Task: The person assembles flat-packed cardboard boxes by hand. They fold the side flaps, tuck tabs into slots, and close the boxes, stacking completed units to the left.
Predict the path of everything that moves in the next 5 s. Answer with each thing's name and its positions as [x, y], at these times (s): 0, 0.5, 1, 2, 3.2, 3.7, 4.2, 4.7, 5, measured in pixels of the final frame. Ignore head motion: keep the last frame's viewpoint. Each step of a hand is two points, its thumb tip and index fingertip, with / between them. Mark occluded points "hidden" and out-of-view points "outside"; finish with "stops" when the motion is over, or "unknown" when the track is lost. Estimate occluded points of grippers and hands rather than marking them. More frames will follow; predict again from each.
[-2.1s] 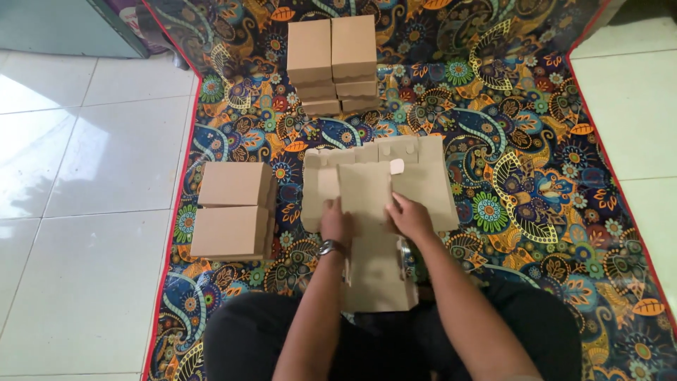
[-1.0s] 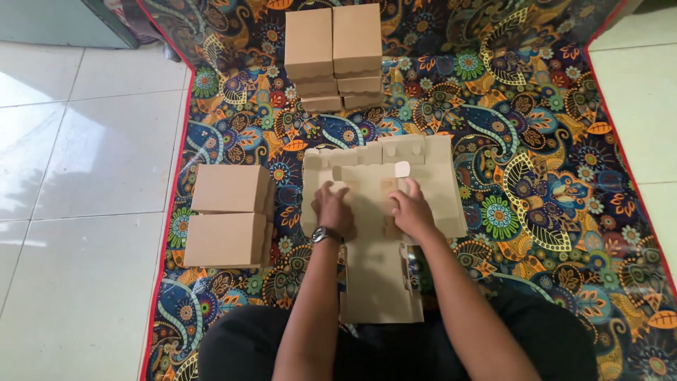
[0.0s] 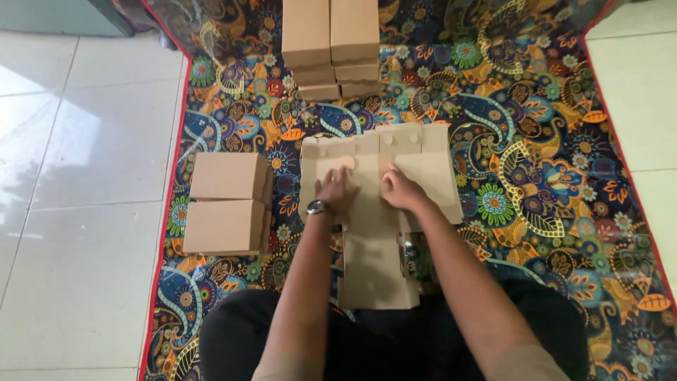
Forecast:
brown die-cut cardboard box blank: [373, 231] [369, 214] [373, 200] [374, 195] [370, 196] [371, 193] [376, 200] stops
left hand: [355, 188]/[344, 168] [336, 185]/[334, 182] [358, 264]/[370, 238] [348, 245]/[358, 232] [353, 256]/[345, 243] [350, 247]/[342, 241] [355, 245]/[345, 241] [357, 238]/[354, 220] [356, 232]/[354, 220]
right hand: [387, 193]/[388, 182] [405, 195]/[399, 182] [386, 266]/[379, 249] [384, 249]/[382, 242] [398, 252]/[395, 243] [406, 236]/[400, 239] [423, 250]/[425, 255] [395, 241]/[391, 227] [390, 239]/[391, 232]

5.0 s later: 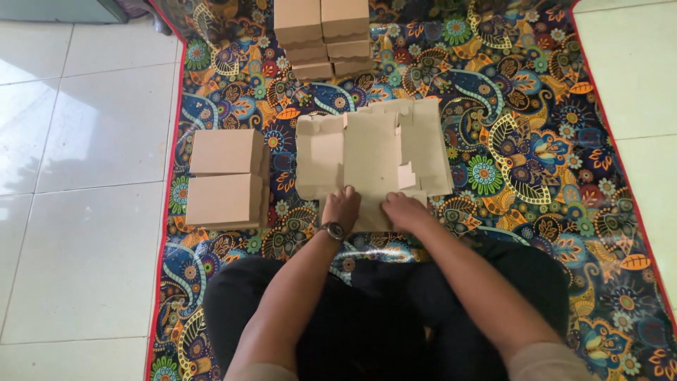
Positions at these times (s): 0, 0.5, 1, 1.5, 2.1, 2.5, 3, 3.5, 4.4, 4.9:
brown die-cut cardboard box blank: [372, 177] [371, 176] [370, 172] [364, 173] [365, 179] [364, 175] [365, 177] [367, 196] [364, 189] [371, 213]
left hand: [354, 210]/[352, 198] [364, 230]/[353, 195] [351, 216]/[356, 202] [335, 188]/[329, 189] [345, 199]/[335, 183] [343, 191]/[342, 166] [361, 213]/[354, 180] [358, 195]/[358, 184] [345, 187]/[343, 182] [356, 195]/[353, 180]
right hand: [386, 213]/[387, 207] [390, 219]/[376, 211] [414, 203]/[401, 201] [403, 181]/[407, 174] [398, 185]/[400, 175] [395, 178]/[405, 160] [383, 212]/[376, 176] [393, 221]/[384, 203] [394, 201]/[387, 198] [387, 205]/[382, 187]

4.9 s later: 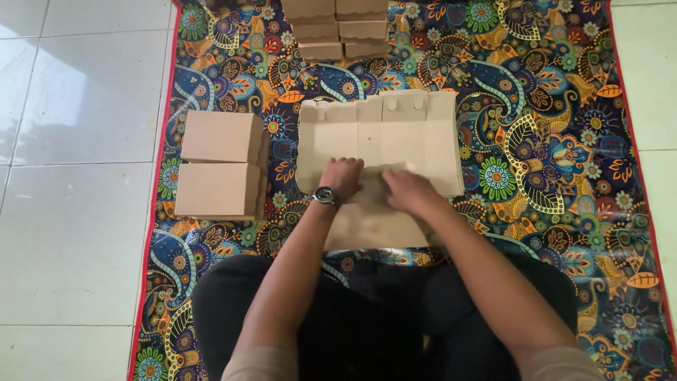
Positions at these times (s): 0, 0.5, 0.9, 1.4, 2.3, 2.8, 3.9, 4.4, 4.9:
brown die-cut cardboard box blank: [373, 206] [377, 210] [377, 204] [376, 210] [392, 200] [370, 172] [404, 161] [410, 161] [416, 157]
left hand: [359, 186]/[357, 170] [356, 181]/[362, 180] [347, 178]/[356, 174] [345, 194]/[352, 185] [330, 155]/[332, 139] [354, 181]/[316, 161] [350, 187]/[344, 180] [366, 192]/[363, 180] [369, 191]/[364, 181]
right hand: [391, 200]/[387, 181] [402, 175]/[409, 162] [409, 168]/[409, 170] [399, 187]/[394, 188] [453, 150]/[475, 129] [399, 221]/[401, 205] [388, 210]/[393, 208] [378, 202]/[382, 198] [387, 193]/[386, 195]

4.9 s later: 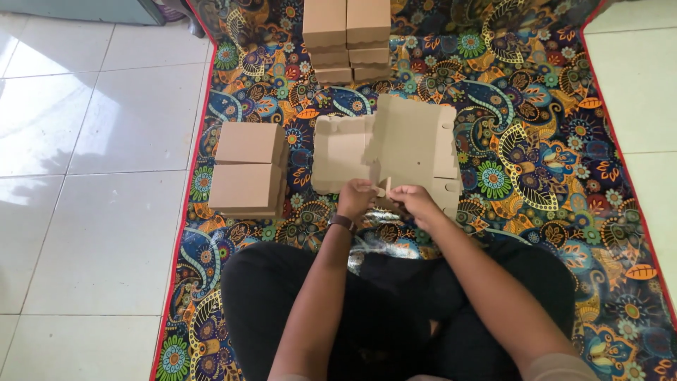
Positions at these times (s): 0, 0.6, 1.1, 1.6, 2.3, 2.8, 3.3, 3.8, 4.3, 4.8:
brown die-cut cardboard box blank: [416, 159] [413, 166] [416, 164] [412, 164] [369, 138] [378, 141] [369, 142] [369, 144] [372, 142] [378, 141]
left hand: [374, 191]/[370, 184] [380, 201]/[375, 192] [384, 195]/[378, 203] [383, 204]/[373, 206] [394, 195]/[381, 178] [388, 190]/[384, 193] [374, 187]/[381, 181] [372, 188]/[381, 180] [378, 188]/[384, 182] [384, 189]/[389, 178]
right hand: [390, 191]/[390, 193] [386, 198]/[385, 197] [389, 204]/[381, 197] [385, 204]/[382, 208] [407, 185]/[409, 188] [409, 186]/[411, 189] [386, 188]/[395, 178] [386, 190]/[392, 178] [385, 189]/[392, 180] [389, 195]/[384, 191]

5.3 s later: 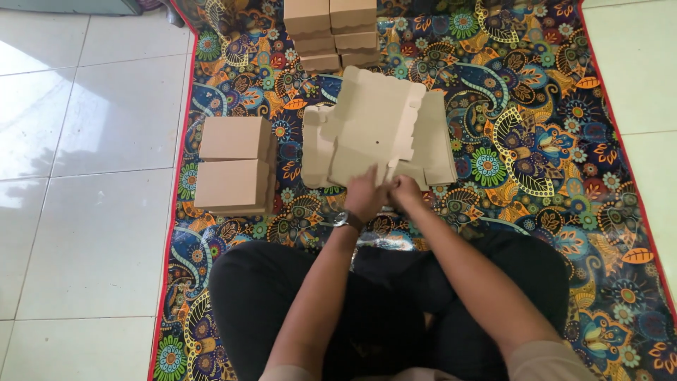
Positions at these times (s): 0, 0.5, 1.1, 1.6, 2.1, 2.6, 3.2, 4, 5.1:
brown die-cut cardboard box blank: [376, 129] [361, 132] [419, 160] [403, 160] [405, 159] [420, 178] [415, 189] [414, 176] [422, 162]
left hand: [380, 186]/[376, 174] [372, 170]/[343, 143] [395, 194]/[398, 162] [372, 172]/[375, 156] [376, 166]/[375, 156] [380, 188]/[376, 183] [371, 203]/[374, 204] [373, 178]/[374, 181] [380, 171]/[381, 176]
right hand: [390, 192]/[387, 191] [392, 174]/[406, 165] [429, 139]/[436, 135] [390, 169]/[394, 164] [391, 160]/[394, 158] [399, 172]/[399, 172] [396, 182]/[395, 183] [394, 178]/[393, 181] [388, 175]/[389, 177]

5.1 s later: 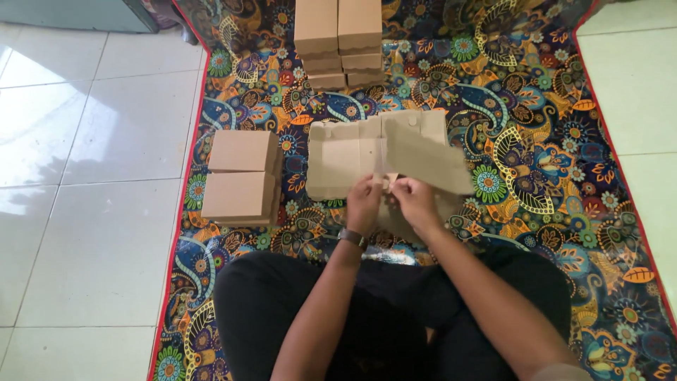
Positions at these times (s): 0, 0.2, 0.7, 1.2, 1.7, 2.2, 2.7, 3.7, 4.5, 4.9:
brown die-cut cardboard box blank: [423, 175] [433, 171] [413, 179] [415, 180] [415, 180] [415, 179] [416, 177] [414, 178] [413, 181] [393, 169]
left hand: [382, 183]/[383, 187] [384, 185]/[385, 190] [382, 199]/[377, 206] [378, 194]/[378, 200] [381, 194]/[379, 200] [381, 194]/[378, 199] [382, 197]/[378, 200] [389, 194]/[373, 191] [385, 200]/[381, 192] [365, 192]/[364, 178]
right hand: [390, 187]/[391, 189] [392, 190]/[394, 191] [387, 194]/[387, 196] [388, 187]/[388, 189] [387, 190]/[387, 192] [385, 195]/[385, 196] [384, 196]/[385, 199] [390, 194]/[385, 193] [389, 204]/[380, 198] [389, 184]/[389, 180]

